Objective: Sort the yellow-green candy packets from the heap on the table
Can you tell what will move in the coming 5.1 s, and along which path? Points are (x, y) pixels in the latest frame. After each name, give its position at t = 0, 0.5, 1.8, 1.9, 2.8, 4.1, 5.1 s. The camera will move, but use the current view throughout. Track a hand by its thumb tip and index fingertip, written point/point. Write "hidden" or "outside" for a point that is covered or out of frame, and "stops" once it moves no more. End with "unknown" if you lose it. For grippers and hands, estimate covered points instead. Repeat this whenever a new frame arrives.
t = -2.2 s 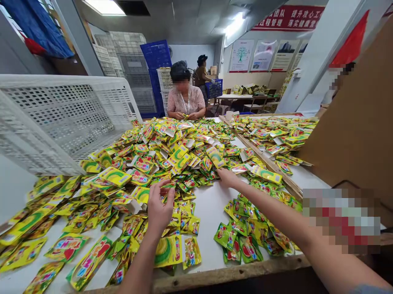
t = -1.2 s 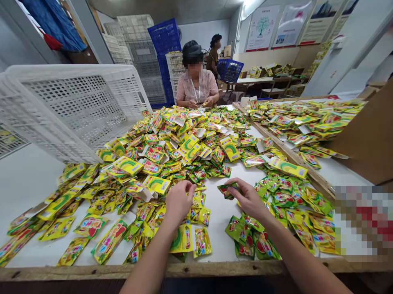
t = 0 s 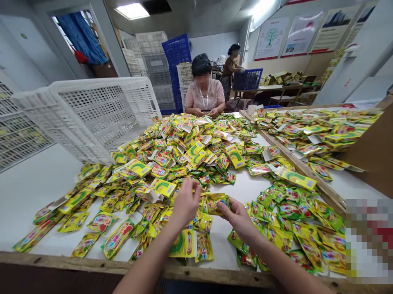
small bunch of yellow-green candy packets: (216, 203) (223, 200) (225, 200) (226, 198) hidden hidden hidden
yellow-green watermelon candy box: (158, 171) (160, 169) (213, 205) (214, 206) (215, 202) (300, 125) hidden
left hand: (199, 185)/(198, 186) (171, 178)/(170, 177) (208, 210)/(211, 195) (209, 213)/(213, 197) (210, 212)/(213, 194) (187, 184)/(182, 178) (202, 222)/(198, 212)
right hand: (218, 202)/(214, 201) (223, 198)/(220, 198) (221, 201)/(219, 197) (221, 200)/(220, 197) (214, 211)/(212, 206) (305, 132)/(327, 129) (215, 182)/(214, 183)

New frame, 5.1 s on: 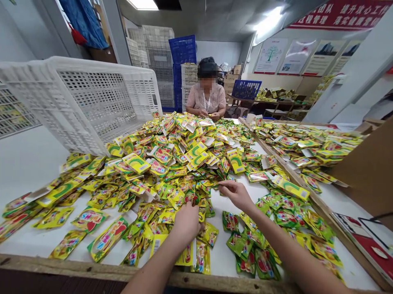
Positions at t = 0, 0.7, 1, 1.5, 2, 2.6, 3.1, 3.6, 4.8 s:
small bunch of yellow-green candy packets: (192, 198) (211, 205) (216, 206) (232, 189) (232, 193) (237, 194) (227, 201) hidden hidden
yellow-green watermelon candy box: (157, 168) (157, 168) (157, 168) (165, 183) (211, 201) (213, 201) (214, 209) (213, 208) (309, 115)
left hand: (201, 226)/(197, 215) (207, 197)/(205, 199) (177, 191)/(181, 187) (162, 183)/(163, 177) (217, 206)/(209, 193) (211, 206)/(208, 193) (214, 212)/(213, 199) (216, 211)/(211, 198) (193, 195)/(189, 185)
right hand: (219, 185)/(216, 187) (217, 201)/(210, 203) (219, 202)/(214, 202) (231, 191)/(228, 188) (231, 198)/(229, 191) (235, 198)/(236, 191) (224, 208)/(219, 200) (214, 212)/(214, 210) (295, 133)/(292, 134)

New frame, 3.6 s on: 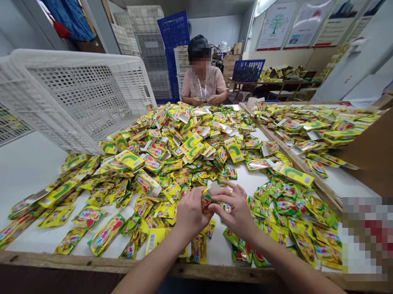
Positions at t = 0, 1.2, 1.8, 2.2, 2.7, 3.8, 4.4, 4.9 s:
yellow-green watermelon candy box: (208, 200) (314, 90) hidden hidden hidden hidden hidden hidden
small bunch of yellow-green candy packets: hidden hidden hidden hidden (211, 182) (222, 183) (228, 182) (224, 186)
yellow-green watermelon candy box: (147, 183) (147, 183) (147, 183) (147, 183) (147, 183) (146, 178) (204, 191) (206, 198)
left hand: (211, 204)/(205, 191) (188, 188)/(183, 178) (185, 199)/(190, 192) (193, 201)/(194, 197) (192, 185)/(188, 184) (146, 179)/(149, 175) (211, 199)/(201, 182) (210, 203)/(204, 187)
right hand: (208, 205)/(208, 203) (298, 113)/(295, 116) (205, 176)/(198, 173) (213, 184)/(201, 177) (210, 186)/(214, 181) (223, 182)/(221, 181) (225, 186)/(227, 177) (218, 189)/(224, 187)

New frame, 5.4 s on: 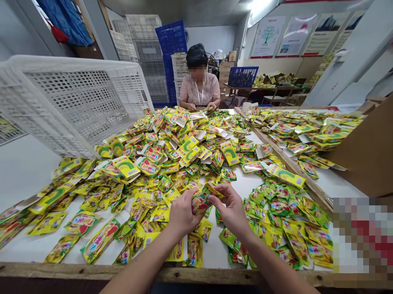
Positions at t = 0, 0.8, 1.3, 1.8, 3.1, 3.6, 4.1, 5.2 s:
yellow-green watermelon candy box: (200, 203) (203, 203) (199, 195) (299, 119) hidden hidden hidden hidden
small bunch of yellow-green candy packets: hidden hidden hidden hidden (207, 189) (208, 202) (214, 192) (222, 189)
yellow-green watermelon candy box: (147, 166) (147, 166) (147, 166) (147, 166) (147, 166) (147, 166) (148, 155) (209, 196)
left hand: (204, 207)/(198, 191) (207, 210)/(202, 191) (198, 196)/(194, 189) (181, 185)/(179, 176) (200, 189)/(201, 186) (205, 187)/(205, 189) (160, 165)/(144, 151) (205, 206)/(211, 184)
right hand: (209, 196)/(213, 192) (200, 207)/(200, 205) (206, 194)/(215, 180) (300, 125)/(306, 123) (215, 182)/(215, 185) (209, 198)/(206, 197) (214, 189)/(214, 190) (228, 191)/(217, 188)

